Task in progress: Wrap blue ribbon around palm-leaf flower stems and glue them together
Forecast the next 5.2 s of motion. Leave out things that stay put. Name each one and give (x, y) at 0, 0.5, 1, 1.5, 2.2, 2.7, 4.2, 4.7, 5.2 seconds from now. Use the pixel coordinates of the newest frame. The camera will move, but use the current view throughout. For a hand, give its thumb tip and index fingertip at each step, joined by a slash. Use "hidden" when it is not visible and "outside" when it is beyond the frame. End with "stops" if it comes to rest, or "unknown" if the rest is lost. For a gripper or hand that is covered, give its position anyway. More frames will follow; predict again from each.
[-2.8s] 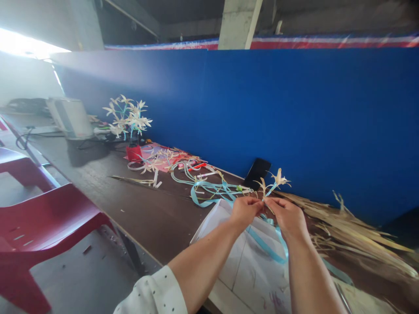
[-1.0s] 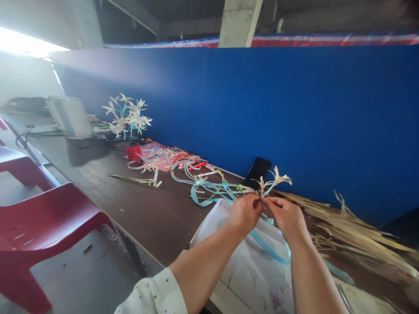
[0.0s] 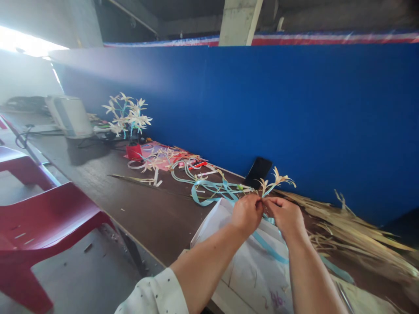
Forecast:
left hand: (260, 204)/(263, 203) (259, 204)/(258, 204) (259, 203)/(258, 205) (263, 208)/(266, 206) (269, 199)/(267, 207) stops

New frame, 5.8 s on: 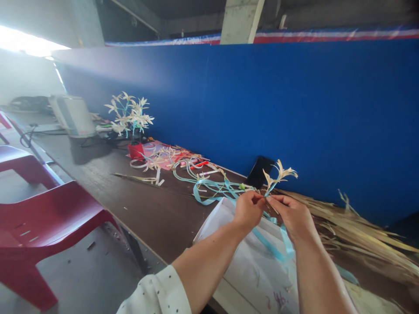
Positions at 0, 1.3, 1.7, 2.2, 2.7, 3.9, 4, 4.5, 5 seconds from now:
light blue ribbon: (276, 252) (274, 251) (274, 250) (272, 249) (270, 246) stops

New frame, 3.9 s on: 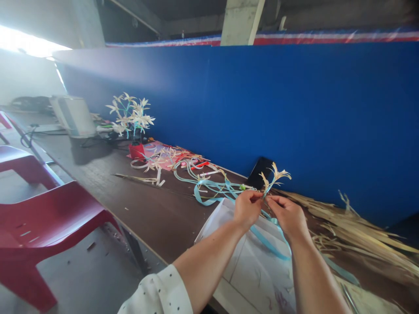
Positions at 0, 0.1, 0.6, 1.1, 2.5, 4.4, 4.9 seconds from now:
palm-leaf flower sprig: (270, 182) (270, 183) (269, 182) (269, 183) (271, 184) (263, 186) (263, 188)
light blue ribbon: (270, 246) (270, 246) (270, 246) (270, 247) (270, 246) (266, 238) (265, 238)
left hand: (262, 200)/(263, 195) (263, 200)/(264, 196) (262, 199)/(263, 195) (262, 199)/(263, 195) (262, 198)/(262, 201) (256, 200)/(257, 203) (258, 201)/(258, 204)

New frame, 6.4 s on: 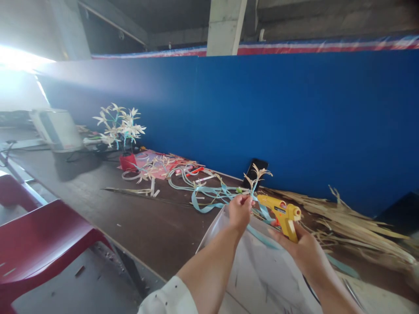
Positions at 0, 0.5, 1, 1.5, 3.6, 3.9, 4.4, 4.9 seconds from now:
palm-leaf flower sprig: (255, 181) (256, 182) (255, 181) (255, 182) (260, 188) (262, 185) (268, 189) (269, 191)
yellow hot glue gun: (283, 214) (282, 213) (282, 214) (283, 213) hidden (413, 313) stops
left hand: (251, 198)/(253, 200) (251, 199)/(253, 200) (251, 198)/(253, 200) (252, 198)/(254, 200) (255, 202)/(256, 205) (257, 202)/(258, 205) stops

